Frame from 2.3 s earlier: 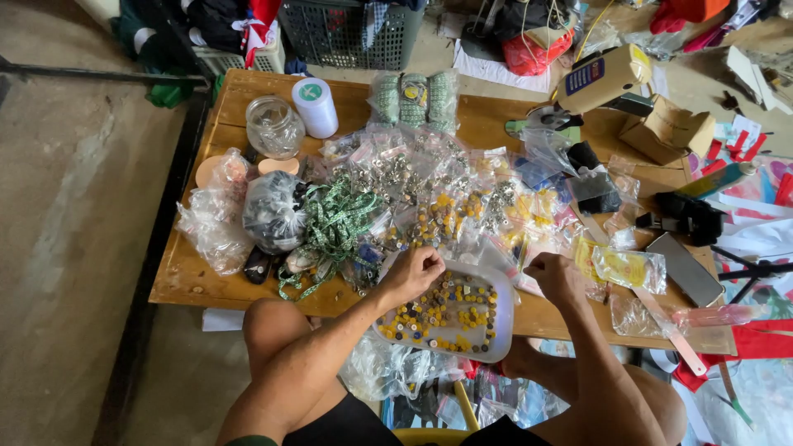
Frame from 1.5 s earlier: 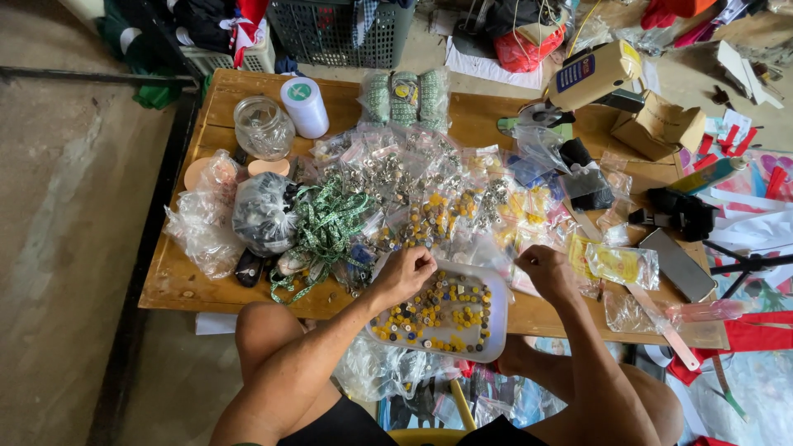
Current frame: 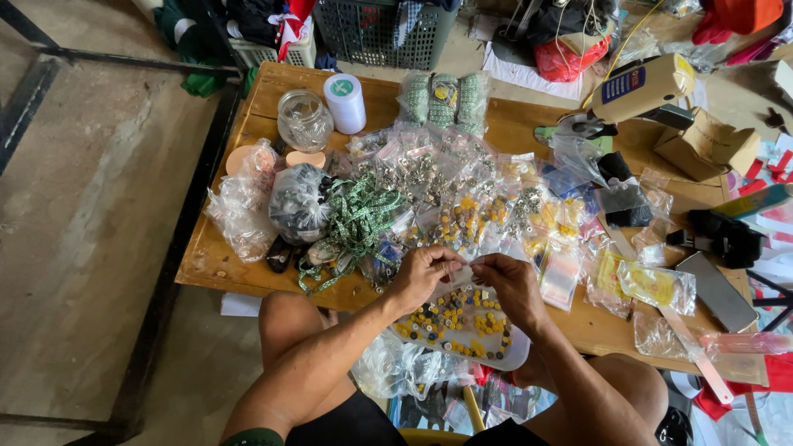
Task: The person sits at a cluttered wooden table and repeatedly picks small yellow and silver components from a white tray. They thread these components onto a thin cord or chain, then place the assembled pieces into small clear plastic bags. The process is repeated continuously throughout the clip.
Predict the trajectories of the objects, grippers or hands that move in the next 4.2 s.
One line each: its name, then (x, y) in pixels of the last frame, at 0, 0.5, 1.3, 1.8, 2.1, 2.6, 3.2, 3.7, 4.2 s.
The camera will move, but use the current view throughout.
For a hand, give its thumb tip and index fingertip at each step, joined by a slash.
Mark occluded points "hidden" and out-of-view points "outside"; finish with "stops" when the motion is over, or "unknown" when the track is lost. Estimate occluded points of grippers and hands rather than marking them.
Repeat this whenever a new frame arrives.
small clear plastic zip bag: (467, 268) (469, 258) (465, 265) (460, 264) (461, 264) (463, 262) (458, 260) (435, 249) (436, 249)
left hand: (463, 263)/(463, 269) (464, 261)/(463, 258) (470, 265)/(457, 268) (461, 284)/(449, 283) (466, 285)/(446, 280) (466, 294)/(456, 269) (457, 264)/(452, 253) (447, 257)/(436, 257) (450, 259)/(437, 261)
right hand: (472, 268)/(471, 269) (468, 271)/(475, 245) (465, 269)/(470, 263) (466, 279)/(465, 271) (460, 285)/(456, 282) (463, 280)/(460, 277) (477, 270)/(474, 265) (448, 321)/(440, 306) (424, 309)/(413, 301)

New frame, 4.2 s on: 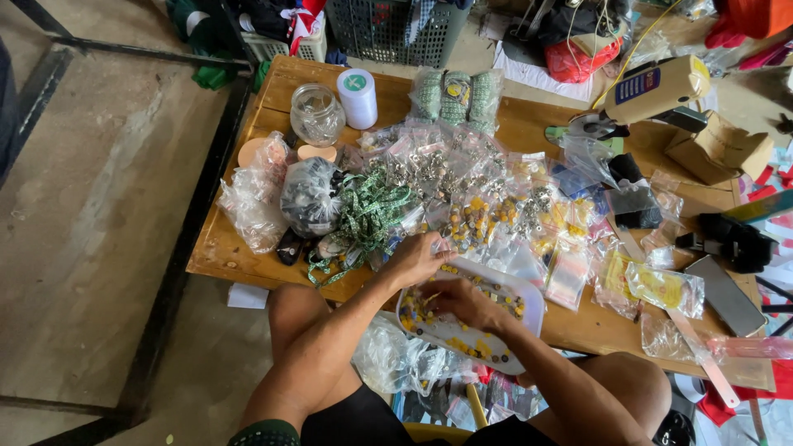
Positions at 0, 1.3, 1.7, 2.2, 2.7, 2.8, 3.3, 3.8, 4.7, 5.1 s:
small clear plastic zip bag: (442, 247) (438, 237) (436, 238) (442, 249) (466, 261) (468, 261) (466, 261) (457, 262) (432, 247) (431, 247)
left hand: (457, 257)/(443, 259) (452, 236)/(439, 249) (449, 238)/(437, 249) (461, 257)/(458, 244) (470, 277)/(475, 257) (471, 276)/(476, 259) (473, 273)/(479, 252) (467, 277)/(464, 268) (445, 255)/(437, 253) (445, 255)/(434, 254)
right hand: (428, 306)/(417, 298) (397, 329)/(412, 294) (398, 316)/(407, 296) (418, 310)/(432, 306) (485, 264)/(485, 256) (480, 260)/(480, 253) (482, 255)/(478, 252) (467, 265)/(466, 264) (399, 324)/(402, 289) (406, 308)/(403, 307)

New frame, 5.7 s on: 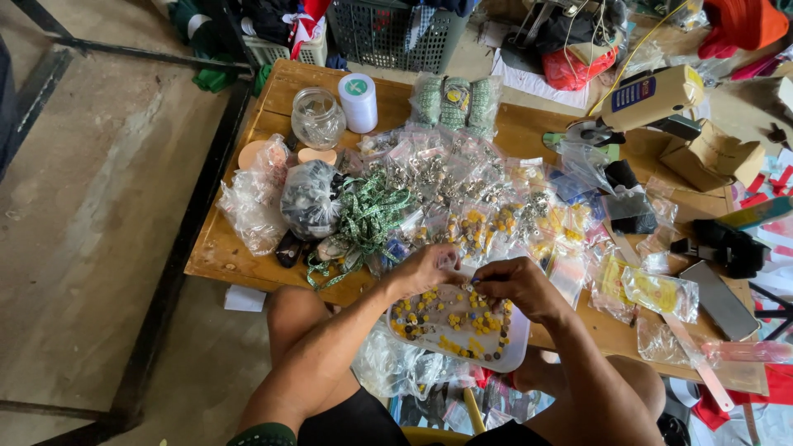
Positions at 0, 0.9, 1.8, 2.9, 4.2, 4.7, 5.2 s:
small clear plastic zip bag: (451, 264) (469, 289) (434, 248) (434, 247) (463, 282) (462, 269) (446, 254)
left hand: (469, 285)/(457, 272) (485, 306)/(466, 296) (447, 267)/(435, 262) (446, 264)/(431, 263) (480, 301)/(467, 293) (470, 283)/(461, 275) (462, 271)/(450, 268)
right hand: (478, 291)/(474, 282) (468, 289)/(467, 284) (432, 347)/(416, 323) (394, 321)/(398, 316) (469, 279)/(464, 274) (483, 278)/(476, 272) (509, 300)/(505, 296)

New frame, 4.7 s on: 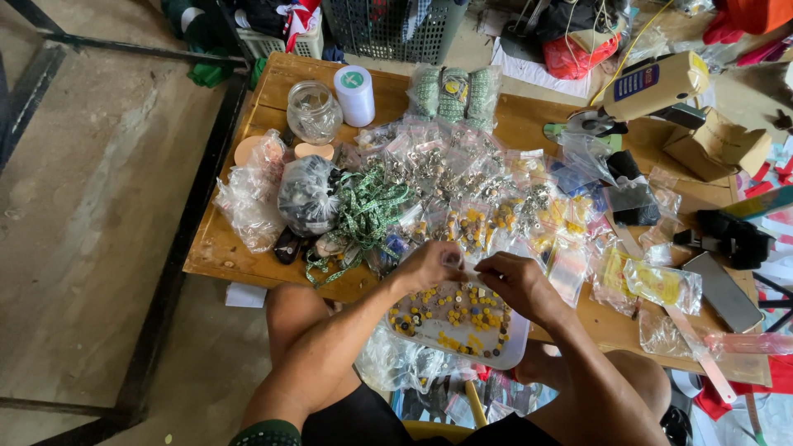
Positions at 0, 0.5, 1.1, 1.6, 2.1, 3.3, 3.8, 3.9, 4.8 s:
small clear plastic zip bag: (461, 266) (445, 250) (448, 251) (448, 252) (449, 252) (446, 253) (447, 258) (450, 260) (463, 283)
left hand: (469, 280)/(460, 272) (461, 268)/(449, 264) (462, 268)/(451, 265) (464, 270)/(452, 264) (464, 269)/(453, 265) (463, 271)/(450, 267) (465, 277)/(452, 269) (467, 278)/(455, 271) (485, 303)/(467, 283)
right hand: (482, 275)/(475, 269) (510, 295)/(506, 291) (435, 329)/(416, 312) (455, 315)/(440, 300) (442, 322)/(442, 318) (454, 339)/(446, 314) (466, 313)/(457, 319) (463, 317)/(460, 318) (475, 272)/(468, 269)

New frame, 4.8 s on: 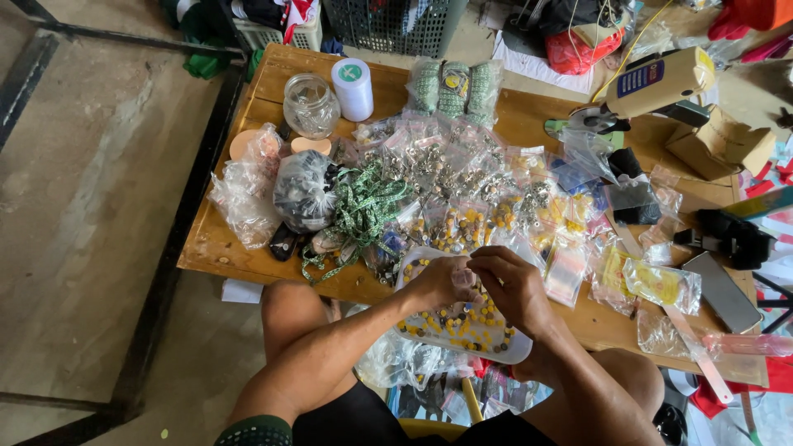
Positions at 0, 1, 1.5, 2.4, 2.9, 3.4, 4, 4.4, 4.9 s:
small clear plastic zip bag: (463, 280) (467, 274) (452, 264) (451, 261) (450, 262) (460, 272) (468, 282) (452, 260) (449, 255)
left hand: (485, 300)/(467, 280) (482, 287)/(475, 268) (468, 278)/(459, 269) (462, 272)/(450, 266) (467, 276)/(459, 270) (476, 291)/(477, 274) (479, 298)/(483, 279) (466, 276)/(467, 265) (464, 268)/(466, 258)
right hand: (475, 269)/(468, 266) (484, 271)/(476, 270) (486, 308)/(491, 304) (466, 345)/(458, 305) (460, 322)/(458, 321) (483, 304)/(479, 297) (480, 281)/(470, 275) (484, 305)/(478, 292) (470, 294)/(461, 286)

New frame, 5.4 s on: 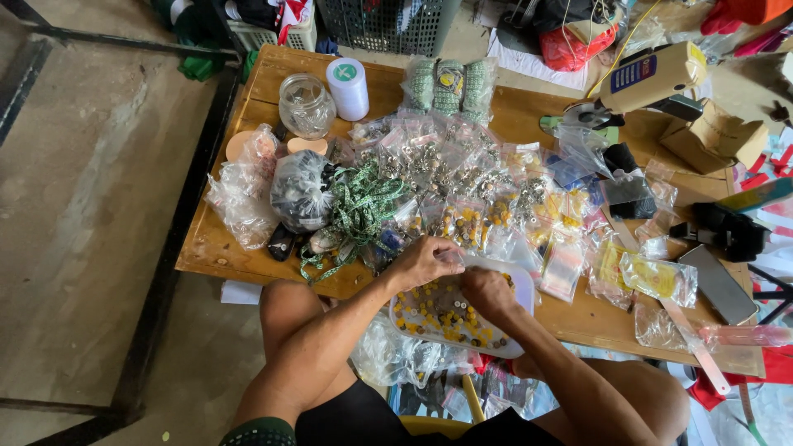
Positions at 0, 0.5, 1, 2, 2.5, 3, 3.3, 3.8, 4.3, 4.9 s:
small clear plastic zip bag: (449, 256) (464, 269) (461, 267) (465, 264) (460, 258) (470, 269) (468, 262) (470, 255) (473, 228) (473, 228)
left hand: (464, 269)/(465, 258) (475, 285)/(477, 270) (474, 282)/(476, 270) (470, 266)/(471, 265) (459, 251)/(457, 262) (480, 286)/(471, 281) (477, 284)/(467, 281) (470, 257)/(459, 288) (451, 263)/(445, 275) (449, 262)/(446, 268)
right hand: (468, 288)/(468, 288) (478, 273)/(479, 263) (474, 263)/(469, 260) (473, 264)/(473, 261) (471, 277)/(469, 277) (480, 263)/(478, 272) (474, 258)/(478, 249) (474, 260)/(478, 267) (499, 219)/(497, 217) (468, 311)/(464, 303)

